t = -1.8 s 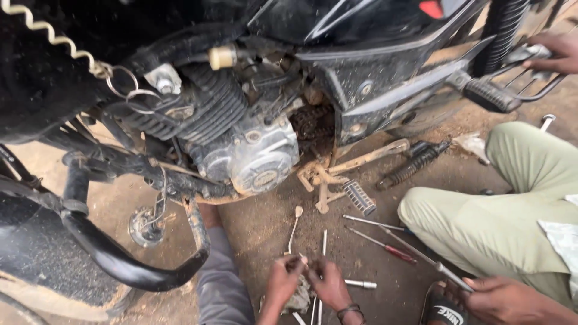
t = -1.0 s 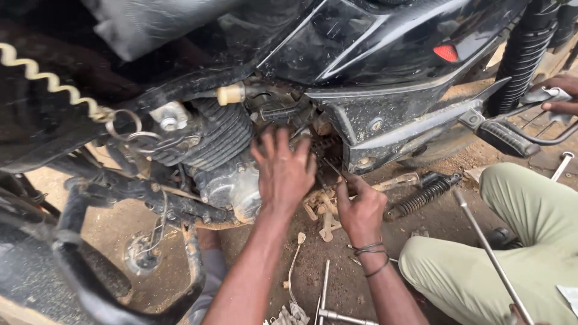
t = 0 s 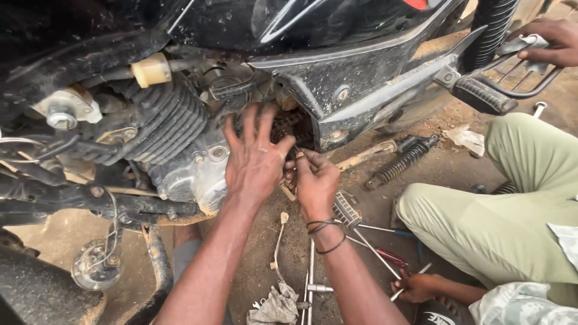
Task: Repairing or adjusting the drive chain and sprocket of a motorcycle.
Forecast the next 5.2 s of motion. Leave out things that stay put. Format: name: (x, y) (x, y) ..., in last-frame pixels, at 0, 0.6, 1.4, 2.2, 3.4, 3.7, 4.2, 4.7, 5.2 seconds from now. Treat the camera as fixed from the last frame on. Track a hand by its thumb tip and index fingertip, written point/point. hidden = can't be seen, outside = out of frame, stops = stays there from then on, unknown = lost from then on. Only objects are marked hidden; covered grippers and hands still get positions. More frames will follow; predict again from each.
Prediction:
small L-shaped Allen key: (297, 152) (294, 165) (292, 156) (287, 159) (291, 157) (289, 157) (293, 164) stops
left hand: (278, 155)/(286, 141) (269, 155)/(281, 145) (266, 154)/(278, 146) (272, 152)/(276, 146) (272, 151)/(278, 140) (267, 153)/(279, 142) (269, 157)/(277, 142) (266, 156)/(279, 142) (262, 154)/(279, 141)
right hand: (298, 156)/(295, 152) (283, 170)/(294, 148) (300, 156)/(297, 152) (288, 162)/(292, 156) (296, 154)/(295, 156) (302, 163)/(298, 160) (289, 167)/(293, 158) (304, 161)/(300, 160) (400, 111)/(394, 117)

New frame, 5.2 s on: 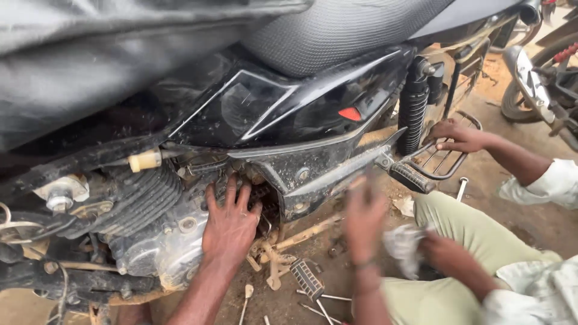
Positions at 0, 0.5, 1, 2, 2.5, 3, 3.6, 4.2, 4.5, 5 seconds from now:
left hand: (238, 218)/(254, 206) (245, 221)/(256, 205) (245, 220)/(257, 205) (250, 216)/(252, 206) (252, 224)/(253, 212) (248, 212)/(252, 210) (252, 217)/(254, 211) stops
right hand: (356, 182)/(351, 186) (421, 91)/(433, 63) (428, 73)/(435, 75) (268, 238)/(266, 220) (264, 228)/(267, 219) (278, 216)/(278, 209) (266, 231)/(273, 216) (283, 219)/(276, 222) (274, 228)/(279, 219) (273, 233)/(276, 218)

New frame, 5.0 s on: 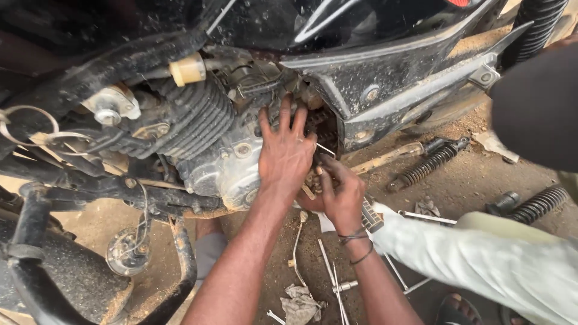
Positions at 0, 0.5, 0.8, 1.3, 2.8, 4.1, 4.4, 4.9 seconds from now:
left hand: (303, 147)/(305, 145) (303, 152)/(316, 152) (296, 143)/(309, 125) (298, 142)/(303, 130) (300, 149)/(308, 143) (295, 151)/(314, 129) stops
right hand: (324, 170)/(328, 153) (336, 168)/(335, 155) (336, 159)/(335, 152) (333, 157)/(331, 152) (327, 160)/(336, 139) (335, 168)/(333, 162) (327, 171)/(330, 167) (335, 167)/(335, 164)

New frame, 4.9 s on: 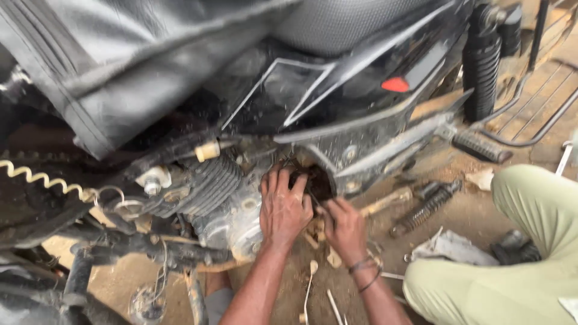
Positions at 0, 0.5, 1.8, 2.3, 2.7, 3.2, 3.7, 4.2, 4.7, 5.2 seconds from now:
small L-shaped Allen key: (315, 200) hidden hidden hidden hidden outside stops
blue T-handle socket wrench: (393, 276) (393, 276) (393, 276) (393, 276) (393, 276) (393, 276) (393, 276) (393, 276) (330, 284) outside
dirty grey rag: outside outside (300, 298) (276, 308) (289, 315) (300, 310) outside outside outside outside
left hand: (302, 196)/(300, 176) (304, 195)/(297, 175) (301, 198)/(295, 171) (270, 273)/(285, 266) (302, 275)/(299, 264) (297, 296)/(296, 297) outside/(295, 324) outside outside (299, 264)/(288, 258)
right hand: (326, 209)/(326, 206) (324, 253)/(329, 251) (317, 294)/(320, 299) outside (424, 144)/(430, 125) (305, 307)/(310, 302) (376, 262)/(377, 252) (385, 262)/(388, 253) (379, 298)/(373, 292) outside/(337, 317)

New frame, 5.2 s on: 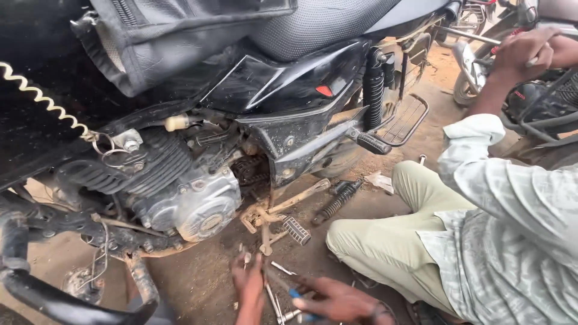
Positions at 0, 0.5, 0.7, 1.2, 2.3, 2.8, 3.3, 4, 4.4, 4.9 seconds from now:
blue T-handle socket wrench: (287, 288) (307, 233) (306, 222) (303, 217) (303, 219) (306, 219) (299, 217) (298, 222) stops
left hand: (259, 258)/(248, 255) (294, 227)/(289, 217) (293, 220)/(286, 209) (292, 217)/(287, 205) (290, 218)/(286, 208) (298, 223)/(304, 220) (298, 222)/(303, 228) (291, 218)/(293, 221) (289, 218)/(289, 218) (290, 218)/(286, 216)
right hand: (302, 310)/(301, 286) (336, 269)/(329, 247) (330, 261)/(324, 239) (326, 256)/(322, 234) (323, 258)/(319, 237) (321, 256)/(319, 243) (349, 275)/(356, 241) (344, 300)/(340, 264) outside/(317, 306) (363, 267)/(347, 238)

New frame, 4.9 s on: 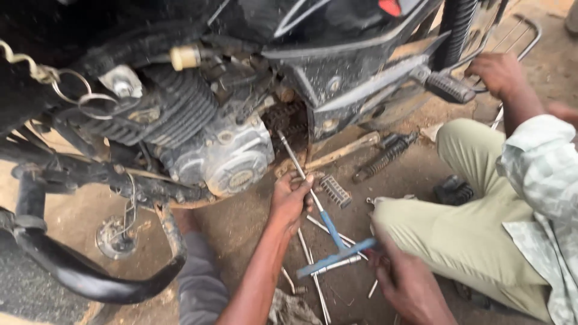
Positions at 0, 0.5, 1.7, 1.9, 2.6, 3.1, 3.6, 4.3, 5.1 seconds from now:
blue T-handle socket wrench: (312, 192) (323, 197) (326, 202) (321, 202) (320, 199) (321, 204) (319, 191) (308, 203) (301, 207)
left hand: (314, 177)/(310, 174) (316, 181)/(315, 175) (307, 177)/(322, 177) (304, 176)/(320, 175) (301, 171)/(312, 179) (305, 171)/(314, 180) (374, 259)/(365, 209) (396, 239)/(380, 249) (379, 258)/(374, 243)
right hand: (396, 240)/(381, 204) (368, 261)/(372, 229) (365, 250)/(369, 240) (357, 256)/(357, 243) (381, 240)/(386, 224) (336, 253)/(343, 225) (408, 162)/(406, 136) (473, 96)/(457, 75) (436, 186)/(438, 186)

